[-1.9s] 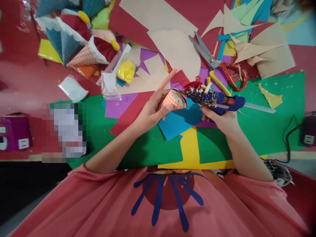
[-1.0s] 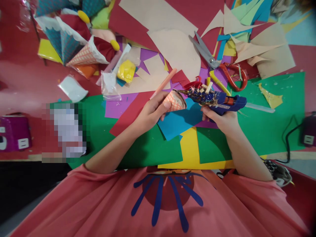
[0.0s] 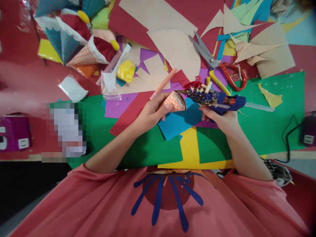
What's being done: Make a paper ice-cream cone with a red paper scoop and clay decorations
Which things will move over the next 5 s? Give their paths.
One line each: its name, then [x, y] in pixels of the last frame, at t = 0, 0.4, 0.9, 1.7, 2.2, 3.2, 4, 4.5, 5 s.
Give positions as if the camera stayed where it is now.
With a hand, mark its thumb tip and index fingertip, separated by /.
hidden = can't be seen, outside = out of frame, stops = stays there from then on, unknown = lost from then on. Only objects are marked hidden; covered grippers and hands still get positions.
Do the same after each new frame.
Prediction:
left hand: [175, 102]/[176, 100] [170, 98]/[173, 99] [171, 100]/[174, 99] [173, 107]/[176, 97] [172, 101]/[175, 103] [169, 96]/[174, 102] [167, 95]/[167, 113] [174, 106]/[173, 101] [168, 99]/[175, 103]

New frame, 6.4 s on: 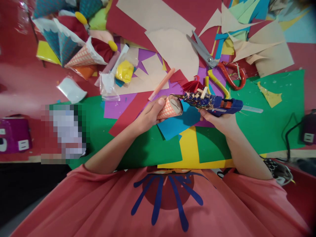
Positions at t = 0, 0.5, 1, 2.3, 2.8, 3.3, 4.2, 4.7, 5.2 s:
orange checkered paper cone: [170, 107] [170, 108] [168, 106] [163, 92] [163, 94] [166, 98] [168, 103] stops
blue hot glue gun: [217, 105] [217, 105] [217, 103] [266, 108] stops
red pleated paper scoop: [191, 87] [191, 87] [191, 87] [191, 87] [191, 89] [198, 87] [191, 97] [179, 103] [179, 103]
left hand: [168, 94]/[170, 108] [171, 94]/[167, 114] [166, 91]/[170, 107] [170, 103]/[158, 90] [169, 104]/[164, 90] [168, 106]/[163, 92] [167, 110]/[166, 96] [169, 111]/[169, 97] [169, 112]/[169, 96]

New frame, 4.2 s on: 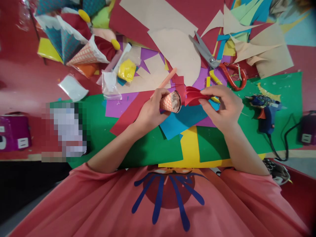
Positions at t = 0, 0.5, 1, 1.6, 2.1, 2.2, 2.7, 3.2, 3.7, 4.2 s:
red pleated paper scoop: [195, 97] [183, 102] [183, 102] [183, 103] [183, 104] [183, 103] [184, 101] [185, 103] [184, 106] [184, 107]
left hand: [168, 110]/[168, 96] [170, 111]/[171, 96] [171, 112]/[171, 96] [171, 112]/[172, 97] [174, 113]/[175, 97] [174, 113]/[176, 97] [171, 111]/[171, 95] [172, 111]/[170, 96] [173, 110]/[171, 96] [173, 112]/[172, 98]
right hand: [199, 99]/[198, 93] [194, 105]/[188, 103] [193, 107]/[187, 104] [192, 107]/[183, 103] [192, 108]/[184, 103] [192, 107]/[184, 103] [203, 101]/[202, 88] [194, 103]/[185, 97] [192, 105]/[185, 106] [192, 106]/[184, 105]

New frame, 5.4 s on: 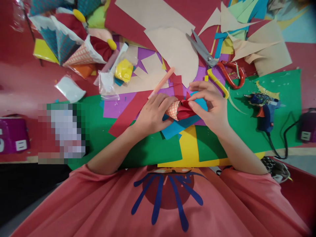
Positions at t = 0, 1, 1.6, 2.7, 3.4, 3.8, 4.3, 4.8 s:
orange checkered paper cone: [172, 110] [172, 111] [173, 111] [173, 112] [167, 105] [167, 106] [168, 107] [169, 109]
red pleated paper scoop: [185, 111] [185, 110] [186, 110] [184, 111] [182, 104] [181, 105] [181, 106] [180, 107]
left hand: [176, 116]/[179, 101] [176, 115]/[179, 103] [173, 116]/[177, 101] [174, 115]/[177, 102] [172, 114]/[174, 97] [170, 114]/[174, 97] [171, 116]/[174, 98] [173, 117]/[176, 99]
right hand: [189, 101]/[188, 102] [189, 102]/[188, 103] [191, 100]/[189, 100] [188, 109]/[189, 114] [195, 100]/[191, 99] [193, 102]/[189, 104] [191, 104]/[190, 107] [190, 106]/[188, 109]

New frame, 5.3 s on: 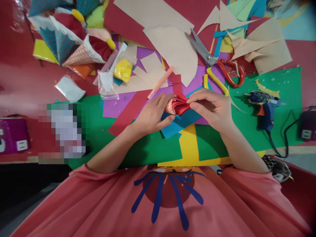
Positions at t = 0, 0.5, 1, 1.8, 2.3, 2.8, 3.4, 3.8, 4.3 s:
orange checkered paper cone: [169, 107] [168, 104] [170, 108] [172, 110] [172, 111] [174, 113] [168, 103] [171, 109] [173, 110]
red pleated paper scoop: [181, 105] [180, 104] [181, 111] [184, 112] [184, 113] [185, 115] [183, 102] [184, 110] [184, 112]
left hand: [177, 117]/[177, 97] [176, 112]/[173, 95] [171, 112]/[173, 98] [176, 116]/[177, 102] [176, 117]/[178, 103] [175, 117]/[179, 104] [173, 109]/[170, 95] [174, 112]/[175, 100] [171, 113]/[176, 101]
right hand: [190, 103]/[186, 105] [189, 104]/[184, 101] [186, 106]/[178, 106] [189, 103]/[185, 107] [189, 106]/[185, 109] [185, 105]/[185, 110] [193, 95]/[190, 93] [186, 103]/[185, 106] [186, 104]/[184, 107]

